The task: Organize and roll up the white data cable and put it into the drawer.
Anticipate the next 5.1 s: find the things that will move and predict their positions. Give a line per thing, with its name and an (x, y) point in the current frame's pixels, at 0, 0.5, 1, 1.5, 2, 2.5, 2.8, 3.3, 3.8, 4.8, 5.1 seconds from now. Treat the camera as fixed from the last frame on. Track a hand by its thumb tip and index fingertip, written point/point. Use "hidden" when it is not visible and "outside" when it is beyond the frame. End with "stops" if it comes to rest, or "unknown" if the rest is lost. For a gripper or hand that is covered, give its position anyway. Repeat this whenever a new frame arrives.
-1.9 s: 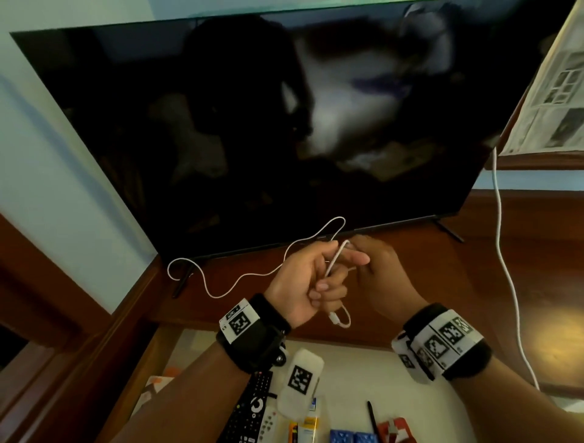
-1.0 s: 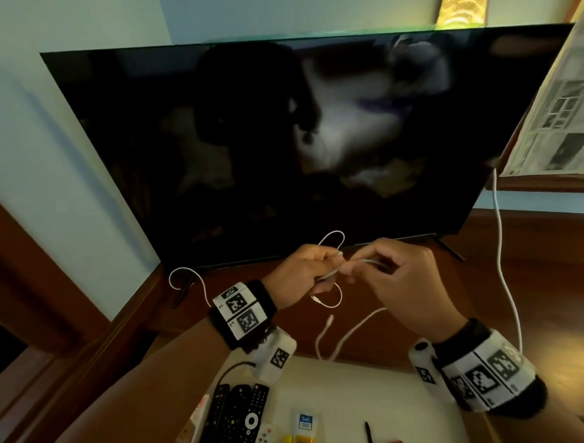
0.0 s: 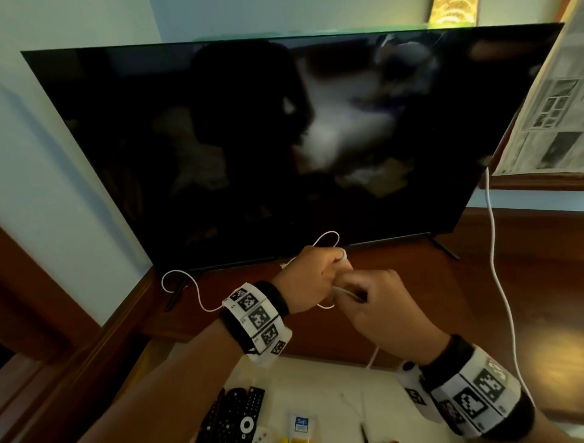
white data cable: (342, 290) (329, 285) (326, 289) (341, 281) (330, 251) (330, 276) (351, 265) (362, 236) (363, 266) (353, 261) (355, 281)
left hand: (342, 267)/(339, 278) (339, 258)/(349, 283) (334, 250)/(339, 260) (339, 266)/(343, 295) (332, 226)/(347, 230) (334, 258)/(334, 288) (339, 246)/(333, 276) (350, 219)/(350, 250) (353, 228)/(342, 253) (345, 228)/(338, 252) (351, 248)/(354, 267)
right hand: (330, 292)/(331, 304) (355, 262)/(349, 257) (327, 305)/(322, 313) (354, 264)/(351, 265) (325, 283)/(318, 284) (348, 268)/(341, 273) (359, 252)/(344, 256) (365, 242)/(353, 254) (381, 238)/(371, 234) (359, 266)/(368, 225) (350, 268)/(344, 260)

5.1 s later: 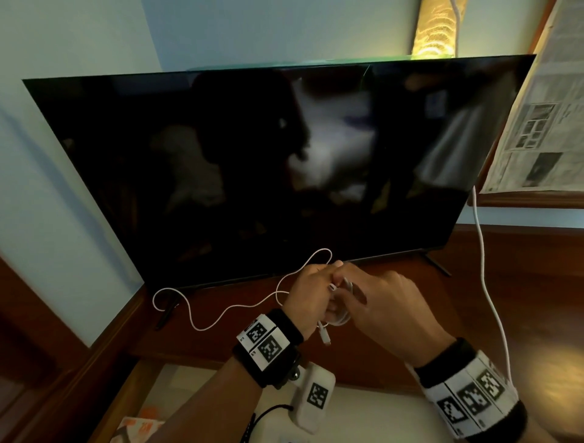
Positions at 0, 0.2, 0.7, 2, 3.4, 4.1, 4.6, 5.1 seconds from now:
white data cable: (341, 301) (337, 303) (326, 298) (336, 296) (331, 306) (343, 281) (346, 288) (340, 291)
left hand: (338, 267)/(341, 287) (332, 264)/(334, 285) (314, 260)/(309, 283) (339, 259)/(329, 283) (335, 266)/(338, 290) (347, 289)/(338, 285) (353, 280)/(336, 268) (320, 280)/(340, 275)
right hand: (335, 288)/(330, 280) (332, 285)/(331, 284) (354, 281)/(345, 274) (331, 287)/(336, 277) (341, 282)/(337, 291) (350, 278)/(353, 286) (360, 279)/(349, 288) (354, 275)/(339, 280)

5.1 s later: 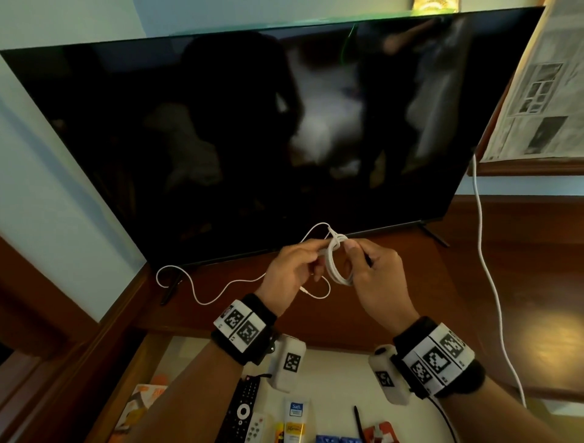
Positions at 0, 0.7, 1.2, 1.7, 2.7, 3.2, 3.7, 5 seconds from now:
white data cable: (336, 259) (340, 252) (337, 248) (335, 260) (339, 272) (349, 296) (365, 349) hidden
left hand: (317, 249)/(336, 244) (315, 256)/(318, 263) (335, 254)/(329, 270) (332, 259)/(331, 258) (329, 270)/(336, 286) (324, 298)/(330, 305) (338, 335)/(359, 339) outside/(333, 433)
right hand: (349, 243)/(334, 249) (350, 244)/(350, 249) (341, 259)/(338, 252) (342, 251)/(329, 251) (349, 275)/(341, 279) (378, 289)/(366, 274) (397, 355)/(384, 356) outside

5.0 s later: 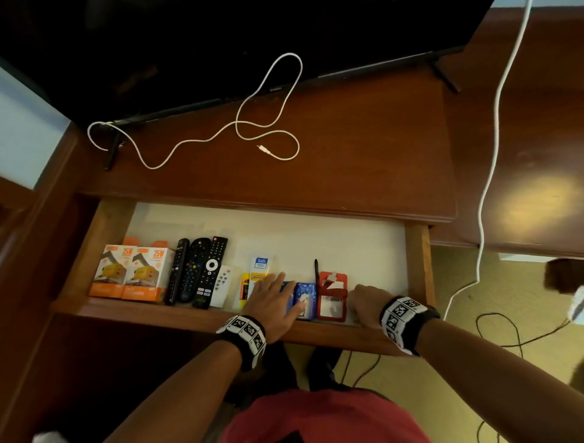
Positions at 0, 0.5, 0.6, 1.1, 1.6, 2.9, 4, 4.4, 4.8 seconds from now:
white data cable: (230, 125) (230, 125) (230, 125) (230, 125) (233, 123) (270, 154) (252, 128) (249, 68) (246, 125)
left hand: (302, 303)/(292, 280) (281, 255)/(277, 243) (271, 221)/(266, 208) (249, 169)/(232, 149) (248, 173)/(235, 151) (216, 7)/(244, 85) (224, 63)/(223, 109) (242, 70)/(258, 84) (219, 82)/(236, 142)
right hand: (359, 308)/(359, 310) (331, 260)/(331, 266) (318, 223)/(315, 229) (265, 162)/(268, 140) (275, 169)/(280, 175) (235, 46)/(254, 29) (251, 72)/(239, 73) (227, 150)/(224, 163) (234, 92)/(246, 97)

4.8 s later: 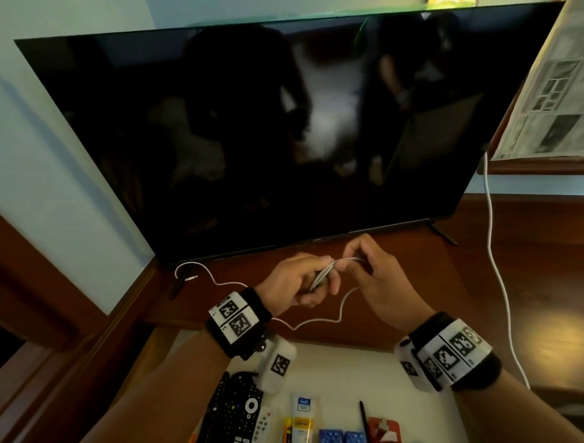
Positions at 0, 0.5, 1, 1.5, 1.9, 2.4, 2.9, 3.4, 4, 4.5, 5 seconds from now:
white data cable: (323, 274) (323, 258) (327, 282) (328, 271) (322, 247) (305, 240) (236, 297) (177, 302) (156, 305) (162, 298) (150, 299)
left hand: (330, 255)/(336, 291) (330, 240)/(341, 253) (335, 256)/(324, 295) (331, 250)/(337, 281) (325, 221)/(338, 239) (322, 258)/(317, 259) (236, 302)/(223, 316) (150, 309)/(126, 327) (137, 303)/(113, 317) (140, 301)/(121, 317) (137, 308)/(124, 327)
right hand: (339, 261)/(346, 264) (322, 294)/(311, 294) (328, 282)/(331, 283) (345, 256)/(336, 255) (326, 278)/(317, 282) (308, 280)/(310, 288) (238, 293)/(236, 294) (165, 278)/(179, 281) (154, 295)/(148, 291) (164, 283)/(166, 277) (148, 255)/(149, 261)

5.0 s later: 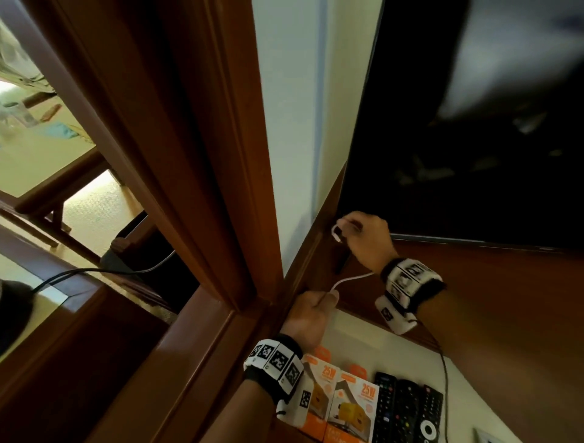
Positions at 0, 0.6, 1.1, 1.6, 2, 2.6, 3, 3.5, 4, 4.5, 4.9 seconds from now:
white data cable: (345, 280) (568, 338) outside outside outside outside outside outside outside outside outside
left hand: (336, 290)/(328, 315) (574, 306)/(553, 329) outside outside outside outside outside outside outside outside outside
right hand: (343, 221)/(341, 228) (572, 321)/(558, 287) outside outside outside outside outside outside outside outside outside

